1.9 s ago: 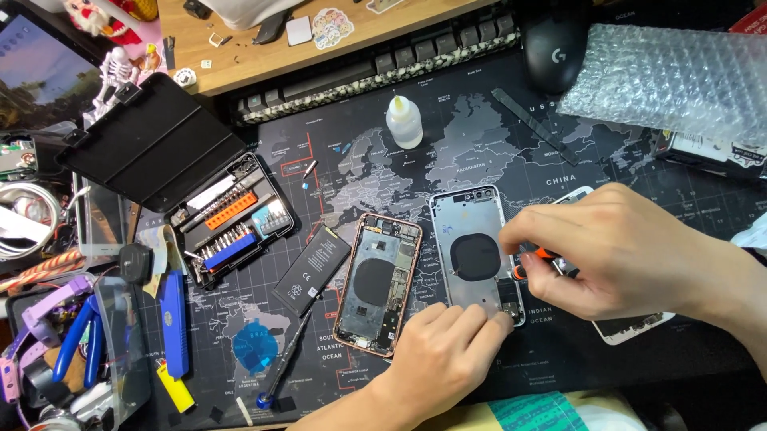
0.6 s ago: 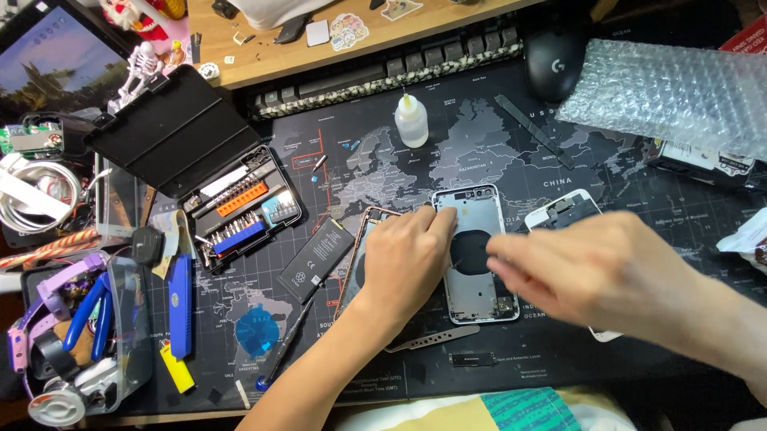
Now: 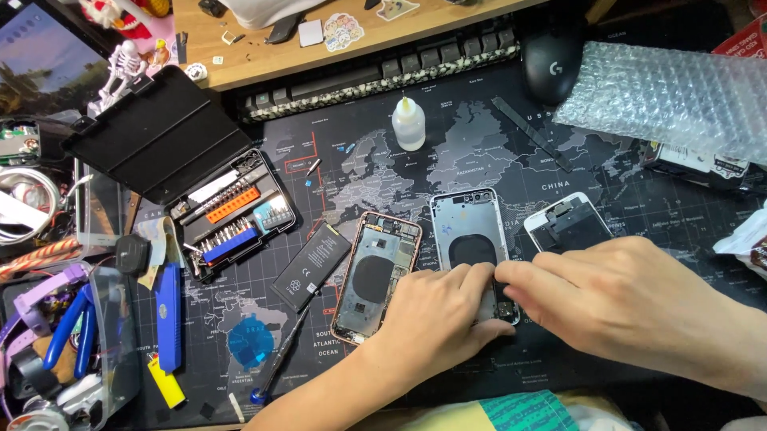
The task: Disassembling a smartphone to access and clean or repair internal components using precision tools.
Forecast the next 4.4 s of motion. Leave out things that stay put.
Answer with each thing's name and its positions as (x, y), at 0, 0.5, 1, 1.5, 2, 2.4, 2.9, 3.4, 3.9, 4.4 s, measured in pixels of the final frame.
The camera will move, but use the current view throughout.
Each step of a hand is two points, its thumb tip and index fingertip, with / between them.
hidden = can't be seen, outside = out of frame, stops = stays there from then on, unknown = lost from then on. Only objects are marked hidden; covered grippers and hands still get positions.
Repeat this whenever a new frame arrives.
orange and black precision screwdriver: hidden hidden hidden hidden (552, 256) (587, 208) (594, 178) (594, 181) (588, 180) (575, 178)
left hand: (511, 332)/(480, 284) (507, 331)/(480, 284) (505, 328)/(476, 285) (505, 328)/(476, 284) (501, 298)/(491, 267) (447, 234)/(447, 230) (509, 318)/(495, 275) (515, 333)/(498, 282) (511, 304)/(503, 288) (503, 287)/(505, 277)
right hand: (524, 293)/(514, 281) (530, 296)/(497, 273) (527, 293)/(497, 278) (521, 292)/(507, 273) (547, 256)/(534, 244) (591, 185)/(577, 184) (610, 150)/(599, 131) (604, 154)/(591, 138) (593, 154)/(584, 139) (577, 154)/(574, 152)

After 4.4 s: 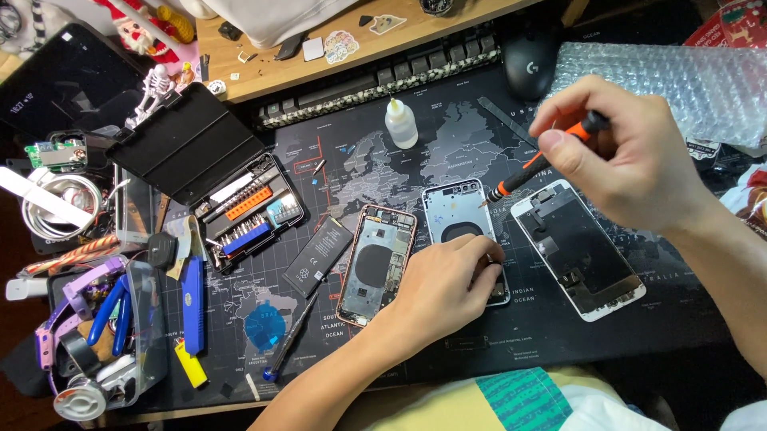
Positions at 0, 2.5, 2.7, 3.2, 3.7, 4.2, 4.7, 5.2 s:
orange and black precision screwdriver: (545, 158) (531, 169) (474, 275) (380, 307) (406, 327) (373, 332) (350, 331) (358, 331)
left hand: (492, 268)/(495, 260) (368, 338)/(343, 300) (363, 328)/(347, 311) (359, 317)/(348, 311) (358, 315)/(345, 312) (354, 313)/(344, 308) stops
right hand: (545, 136)/(544, 135) (547, 178)/(543, 192) (456, 291)/(448, 283) (385, 330)/(373, 301) (414, 335)/(398, 313) (363, 377)/(365, 344) (335, 372)/(348, 334) (347, 374)/(355, 335)

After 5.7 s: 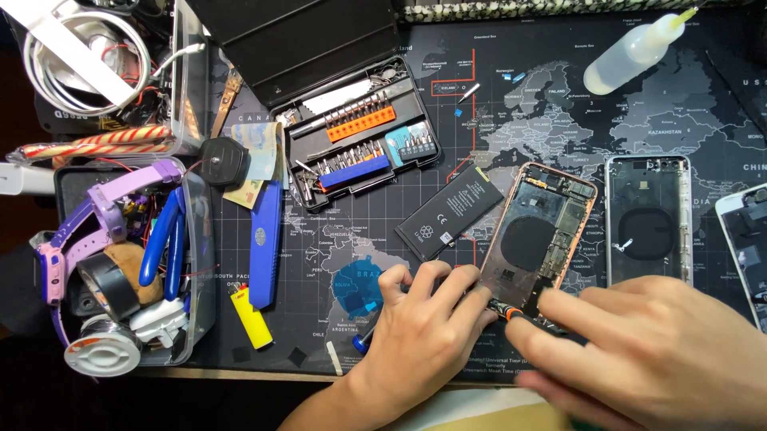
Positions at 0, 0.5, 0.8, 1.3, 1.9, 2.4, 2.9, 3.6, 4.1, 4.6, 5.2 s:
orange and black precision screwdriver: (518, 317) (575, 311) (586, 288) (593, 295) (619, 297) (724, 269) hidden hidden outside outside (635, 206)
left hand: (491, 302)/(478, 299) (497, 311)/(488, 296) (503, 319)/(491, 310) (503, 330)/(497, 327) (491, 314)/(491, 314) (460, 318)/(452, 341) (595, 283)/(590, 286) (620, 223)/(614, 228) (606, 196)/(610, 213) (650, 190)/(675, 193) outside
right hand: (523, 376)/(520, 332) (582, 322)/(546, 300) (600, 289)/(571, 273) (612, 292)/(588, 268) (652, 300)/(628, 269) outside outside outside outside (725, 232)/(733, 207) (610, 216)/(641, 201)

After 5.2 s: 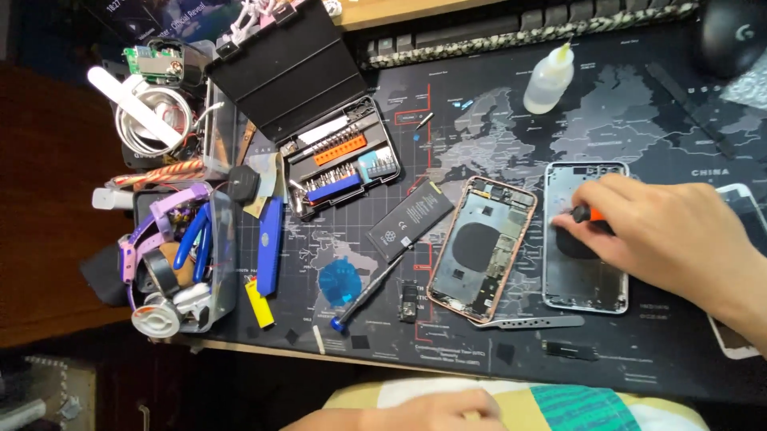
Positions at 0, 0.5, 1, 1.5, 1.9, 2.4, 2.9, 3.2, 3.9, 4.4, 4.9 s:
orange and black precision screwdriver: (588, 214) (670, 307) (556, 314) (519, 324) (518, 329) (497, 326) (451, 304) (448, 304) (442, 302) (444, 300) (447, 298)
left hand: outside (448, 306)/(449, 296) (437, 307)/(408, 299) (438, 296)/(427, 297) (440, 305)/(435, 303) (433, 295)/(422, 309) (427, 299)/(426, 299) (422, 299)/(427, 295) stops
right hand: (564, 224)/(595, 210) (690, 337)/(632, 295) (532, 321)/(517, 302) (509, 337)/(494, 309) (509, 350)/(489, 316) (483, 336)/(470, 310) (435, 340)/(461, 318) (440, 336)/(435, 315) (430, 320)/(425, 303) (437, 313)/(429, 304) (442, 312)/(433, 302)

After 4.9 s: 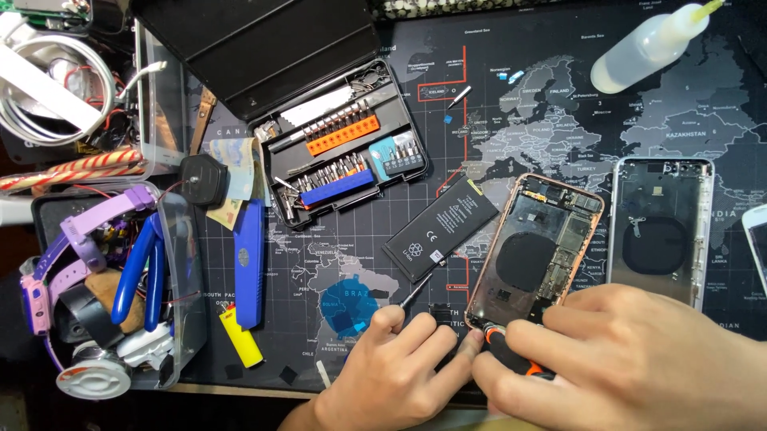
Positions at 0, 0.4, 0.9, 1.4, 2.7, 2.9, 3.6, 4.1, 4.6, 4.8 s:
orange and black precision screwdriver: (511, 352) (509, 343) (502, 361) (598, 352) (495, 319) (496, 306) (518, 289) (510, 281) (696, 367) (617, 359)
left hand: (469, 343)/(473, 334) (479, 351)/(471, 338) (485, 355)/(469, 335) (425, 334)/(427, 318) (492, 376)/(473, 349) (500, 377)/(485, 337) (498, 377)/(487, 337) (504, 374)/(485, 342) (505, 377)/(487, 351) (504, 378)/(495, 343)
right hand: (508, 374)/(490, 356) (522, 374)/(489, 348) (542, 367)/(505, 360) (613, 368)/(583, 342) (507, 332)/(496, 310) (503, 325)/(499, 311) (513, 313)/(511, 309) (535, 297)/(512, 277) (653, 392)/(602, 346) (635, 404)/(619, 378)

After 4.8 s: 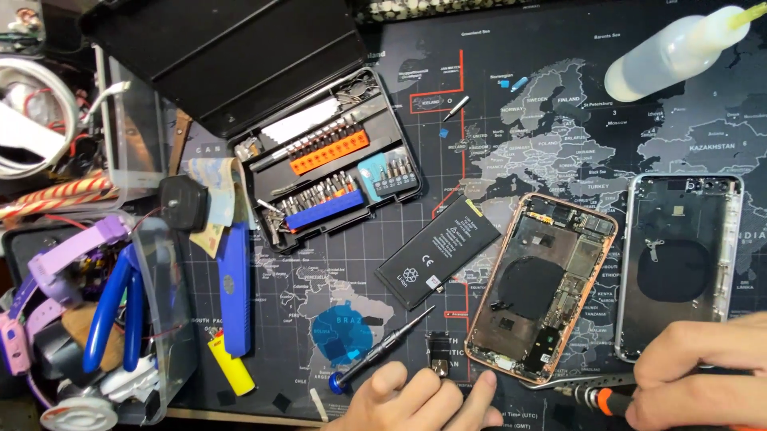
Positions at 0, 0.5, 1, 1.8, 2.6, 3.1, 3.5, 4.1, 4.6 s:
orange and black precision screwdriver: (623, 401) (575, 392) (545, 394) (528, 403) (525, 398) (572, 386) (522, 396) (515, 394) (578, 385)
left hand: (501, 416)/(492, 376) (494, 402)/(484, 370) (493, 389)/(473, 368) (495, 396)/(475, 362) stops
right hand: outside/(626, 422) outside/(592, 403) (584, 410)/(556, 397) outside/(544, 396) outside/(533, 392) (550, 409)/(554, 400) outside/(532, 385) (566, 423)/(532, 391) (544, 393)/(553, 370)

